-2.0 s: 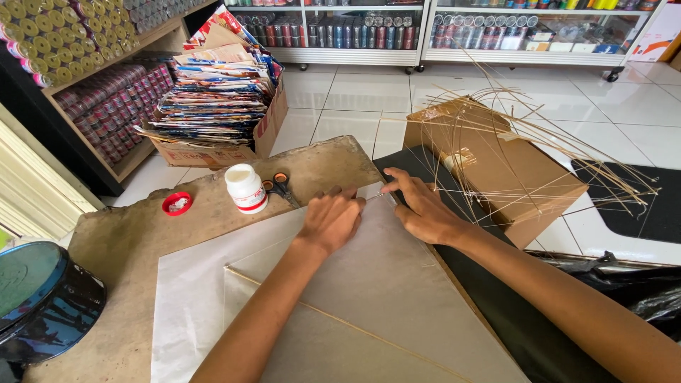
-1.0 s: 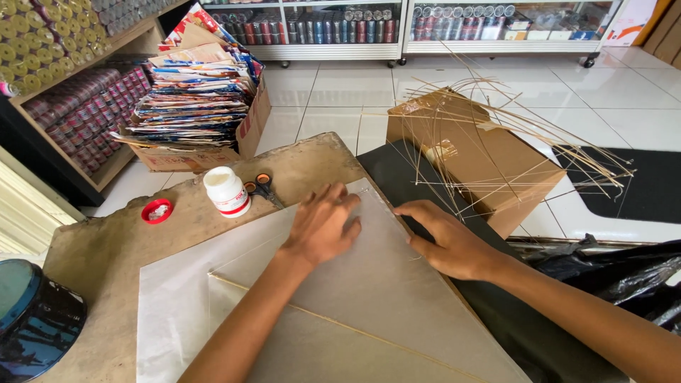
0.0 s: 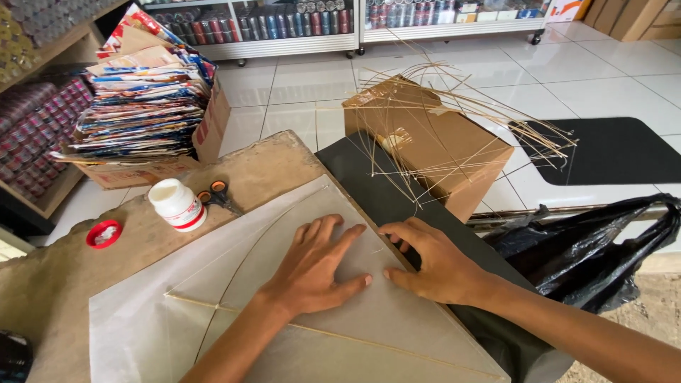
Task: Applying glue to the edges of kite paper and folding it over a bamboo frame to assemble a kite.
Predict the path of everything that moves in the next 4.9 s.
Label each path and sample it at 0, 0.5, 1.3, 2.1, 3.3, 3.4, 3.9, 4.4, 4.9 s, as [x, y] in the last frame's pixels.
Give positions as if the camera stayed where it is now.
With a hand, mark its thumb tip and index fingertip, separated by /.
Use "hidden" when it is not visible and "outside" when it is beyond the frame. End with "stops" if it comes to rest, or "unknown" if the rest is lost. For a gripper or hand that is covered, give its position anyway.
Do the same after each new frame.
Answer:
left hand: [368, 280]/[365, 230] [360, 267]/[345, 215] [363, 270]/[348, 219] stops
right hand: [387, 273]/[377, 234] [371, 255]/[363, 217] [371, 257]/[362, 222] [373, 263]/[362, 226] [372, 263]/[366, 230] [371, 262]/[363, 227] [372, 262]/[364, 232] [390, 275]/[385, 252] [384, 290]/[382, 255]

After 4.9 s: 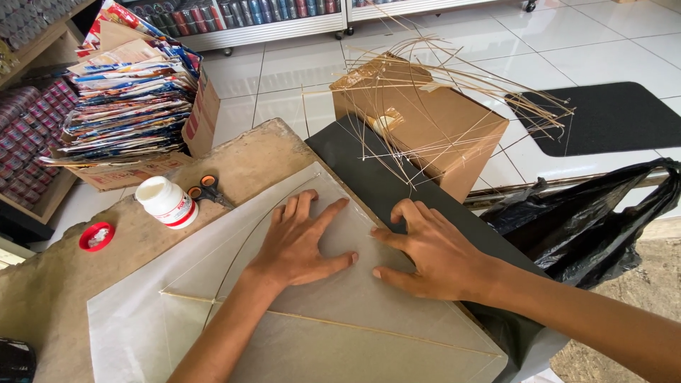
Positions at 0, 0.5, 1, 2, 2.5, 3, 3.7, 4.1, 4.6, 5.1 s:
white kite paper with bamboo frame: [286, 300] [282, 302] [276, 306] [274, 307] [276, 306] [273, 305] [280, 303] [289, 305] stops
left hand: [361, 257]/[344, 205] [360, 257]/[346, 212] [360, 256]/[349, 216] [357, 259]/[347, 215] [355, 259]/[346, 215] [357, 260]/[346, 216] [357, 258]/[346, 211] [342, 247]/[334, 204] [273, 279]/[273, 249] [188, 309]/[184, 284]
right hand: [381, 274]/[378, 239] [386, 275]/[385, 248] [370, 253]/[365, 218] [372, 263]/[376, 235] [380, 267]/[380, 245] [387, 274]/[390, 253] [402, 235]/[384, 223] [385, 230]/[384, 223] [354, 208]/[362, 223] [243, 182]/[270, 184]

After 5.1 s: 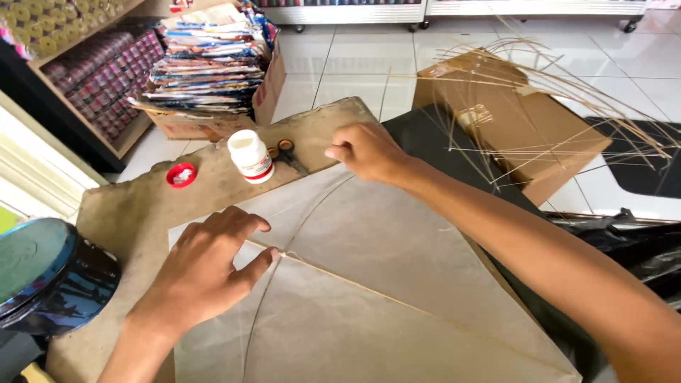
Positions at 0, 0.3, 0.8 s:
left hand: [272, 254]/[268, 232] [279, 276]/[271, 237] [260, 306]/[238, 241]
right hand: [327, 150]/[353, 156] [292, 133]/[286, 148] [264, 146]/[250, 128]

